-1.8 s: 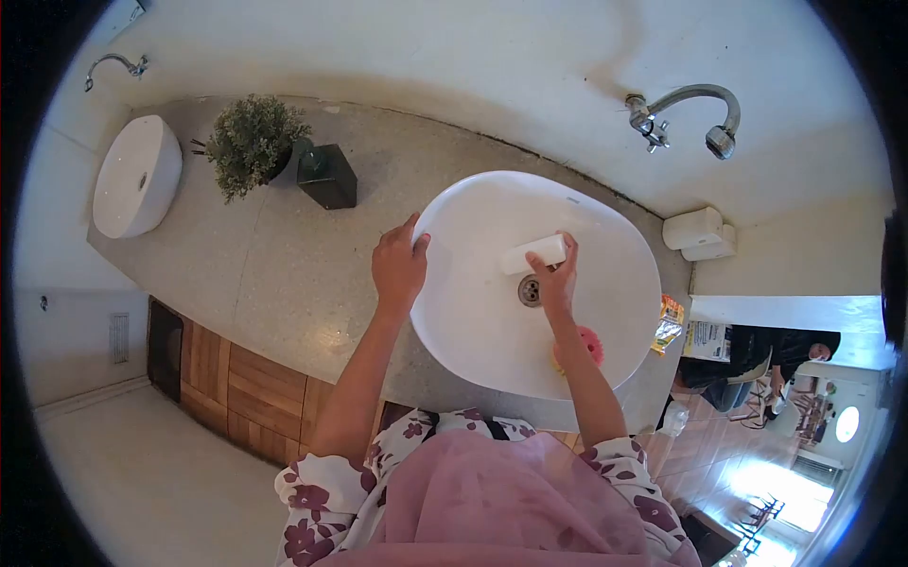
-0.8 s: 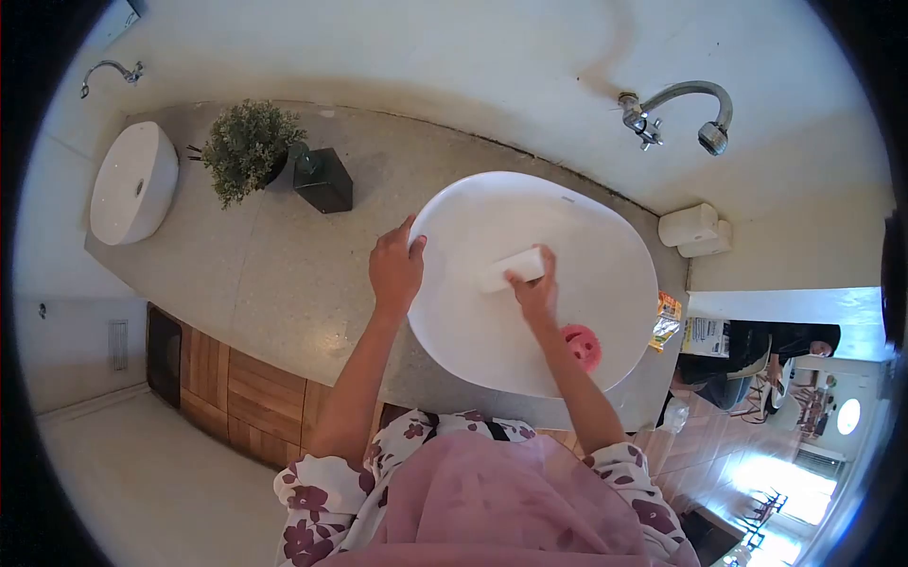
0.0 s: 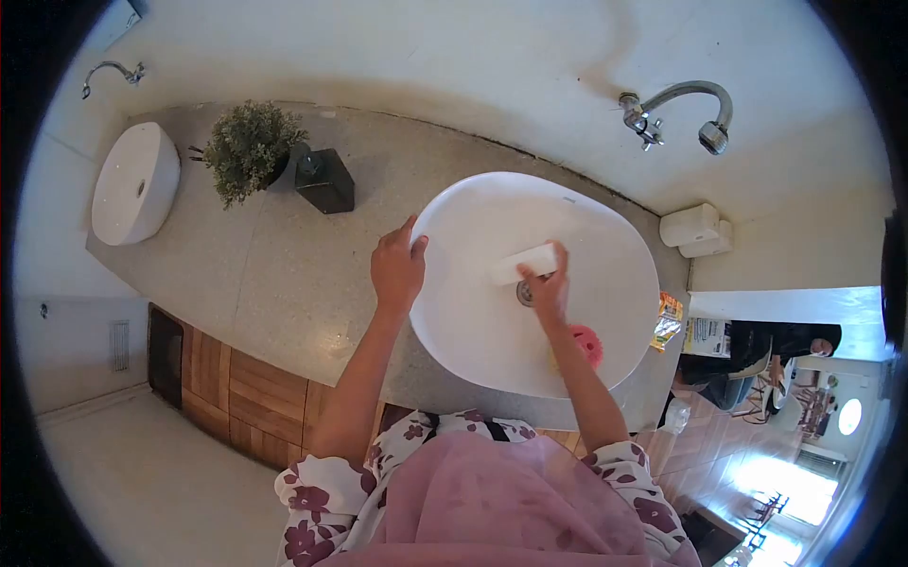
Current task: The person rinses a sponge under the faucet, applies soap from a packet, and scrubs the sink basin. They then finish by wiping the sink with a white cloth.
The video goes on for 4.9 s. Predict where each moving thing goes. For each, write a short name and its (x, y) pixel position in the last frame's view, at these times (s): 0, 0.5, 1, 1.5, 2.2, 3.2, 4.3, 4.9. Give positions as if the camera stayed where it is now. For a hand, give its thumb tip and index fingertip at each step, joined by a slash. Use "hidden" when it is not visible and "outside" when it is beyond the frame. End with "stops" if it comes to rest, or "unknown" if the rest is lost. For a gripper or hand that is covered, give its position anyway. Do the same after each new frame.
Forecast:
white rectangular sponge block: (525, 264) (528, 265) (500, 280) (517, 269) (506, 269) (501, 274) (502, 276) (514, 247)
right hand: (514, 268)/(544, 241) (519, 268)/(547, 244) (498, 280)/(527, 254) (513, 270)/(541, 245) (501, 270)/(522, 237) (494, 276)/(508, 240) (496, 276)/(509, 240) (503, 252)/(521, 220)

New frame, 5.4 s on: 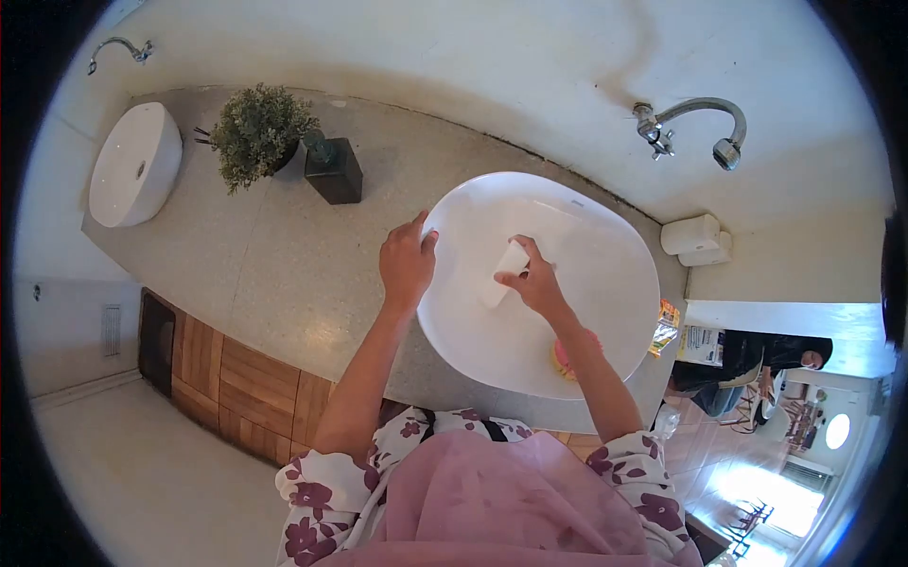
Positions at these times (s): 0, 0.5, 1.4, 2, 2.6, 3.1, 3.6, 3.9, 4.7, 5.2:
white rectangular sponge block: (504, 274) (519, 257) (515, 260) (522, 252) (506, 274) (520, 247) (509, 262) (515, 248) (512, 253) (499, 274)
right hand: (503, 268)/(519, 235) (510, 258)/(529, 226) (509, 259)/(530, 229) (512, 252)/(534, 222) (501, 270)/(517, 237) (508, 249)/(527, 220) (502, 259)/(521, 228) (504, 247)/(524, 218) (499, 257)/(518, 226) (495, 267)/(512, 234)

